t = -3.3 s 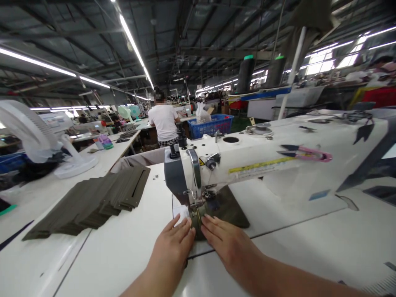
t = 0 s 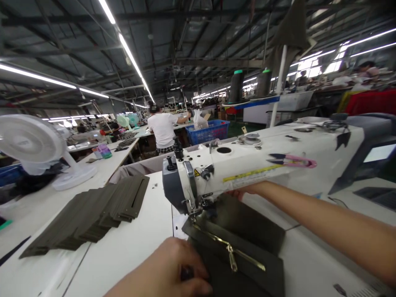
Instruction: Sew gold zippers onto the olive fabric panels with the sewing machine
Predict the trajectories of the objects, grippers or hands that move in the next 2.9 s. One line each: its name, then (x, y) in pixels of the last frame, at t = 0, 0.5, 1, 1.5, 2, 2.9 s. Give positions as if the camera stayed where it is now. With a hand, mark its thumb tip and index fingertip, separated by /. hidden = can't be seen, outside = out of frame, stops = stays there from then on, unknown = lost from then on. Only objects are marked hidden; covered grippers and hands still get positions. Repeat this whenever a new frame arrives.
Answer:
olive fabric panel with gold zipper: (238, 246) (244, 239) (241, 245) (242, 245) (248, 235) (239, 239)
left hand: (210, 294)/(213, 289) outside/(277, 259) (219, 296)/(221, 272) (193, 239)/(199, 237) (196, 240)/(200, 237) (195, 230)/(197, 231)

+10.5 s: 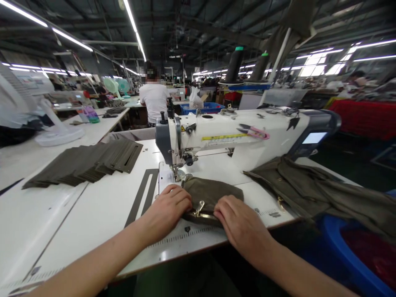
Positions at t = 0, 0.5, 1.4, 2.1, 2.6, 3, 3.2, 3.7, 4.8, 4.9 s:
olive fabric panel with gold zipper: (209, 199) (229, 219) (215, 211) (208, 200) (210, 202) (206, 202) (208, 199) (209, 203) (205, 200) (206, 200)
left hand: (190, 206)/(192, 210) (204, 253)/(197, 238) (194, 246)/(186, 191) (196, 229)/(187, 184) (189, 221)/(187, 194) (190, 228)/(187, 216) (190, 226)/(187, 188) (193, 227)/(184, 182) (168, 217)/(175, 202) (176, 212)/(179, 205)
right hand: (218, 210)/(218, 217) (219, 167)/(219, 169) (215, 171)/(220, 175) (220, 194)/(224, 177) (191, 197)/(188, 181) (190, 198)/(186, 183) (188, 198)/(182, 184) (205, 183)/(205, 170) (189, 196)/(181, 181) (189, 196)/(182, 182)

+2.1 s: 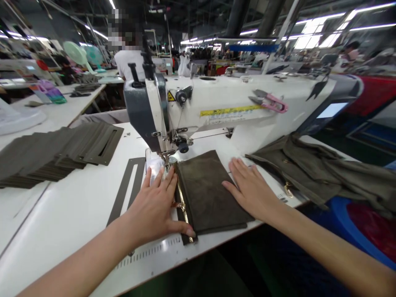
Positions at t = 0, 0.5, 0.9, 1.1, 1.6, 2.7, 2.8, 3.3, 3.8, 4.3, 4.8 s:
left hand: (195, 232)/(180, 176) (185, 222)/(181, 188) (188, 236)/(183, 220) (188, 231)/(181, 182) (192, 231)/(176, 174) (158, 223)/(166, 203) (168, 214)/(172, 204) (175, 203)/(178, 206) (175, 201)/(180, 198) (169, 197)/(174, 194) (183, 203)/(190, 201)
right hand: (221, 184)/(224, 163) (186, 191)/(181, 171) (185, 192)/(179, 174) (183, 193)/(175, 176) (202, 173)/(202, 156) (183, 190)/(173, 173) stops

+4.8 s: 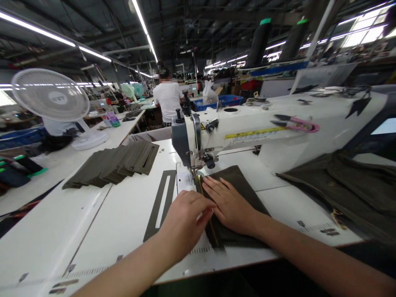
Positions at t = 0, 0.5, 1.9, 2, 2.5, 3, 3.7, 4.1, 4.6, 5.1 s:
olive fabric panel with gold zipper: (233, 205) (232, 207) (232, 206) (232, 206) (231, 207) (236, 219) (234, 221) (236, 210) (234, 207) (239, 213)
olive slotted strip: (161, 204) (161, 204) (161, 204) (161, 204) (176, 227) (164, 223) (207, 223) (211, 210) (213, 206) (213, 215)
left hand: (210, 211)/(217, 211) (197, 213)/(204, 213) (196, 241)/(214, 230) (187, 237)/(197, 215) (171, 261)/(179, 222) (159, 207)/(171, 198) (196, 203)/(201, 199) (196, 204)/(201, 196) (196, 205)/(205, 196) (193, 205)/(204, 192)
right hand: (209, 202)/(201, 186) (208, 202)/(201, 186) (208, 203)/(202, 186) (208, 203)/(202, 186) (208, 200)/(199, 184) (209, 213)/(200, 194) (212, 210)/(199, 192) (207, 208)/(197, 187) (208, 205)/(200, 185) (212, 207)/(200, 188)

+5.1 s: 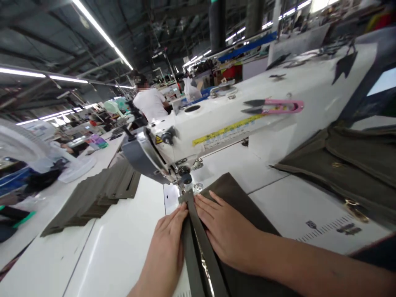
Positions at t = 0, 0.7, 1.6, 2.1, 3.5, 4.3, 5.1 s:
olive fabric panel with gold zipper: (235, 231) (231, 233) (218, 207) (219, 212) (216, 209) (217, 208) (211, 189)
olive slotted strip: (200, 247) (192, 254) (183, 222) (186, 227) (178, 232) (183, 227) (181, 201)
left hand: (180, 232)/(191, 212) (184, 228)/(192, 216) (183, 208)/(189, 201) (183, 208)/(190, 202) (180, 222)/(188, 213) (184, 227)/(191, 219) (181, 204)/(186, 198)
right hand: (203, 230)/(187, 207) (207, 229)/(186, 214) (199, 210)/(182, 198) (199, 209)/(182, 198) (204, 267)/(199, 263) (202, 267)/(205, 273) (194, 227)/(195, 231)

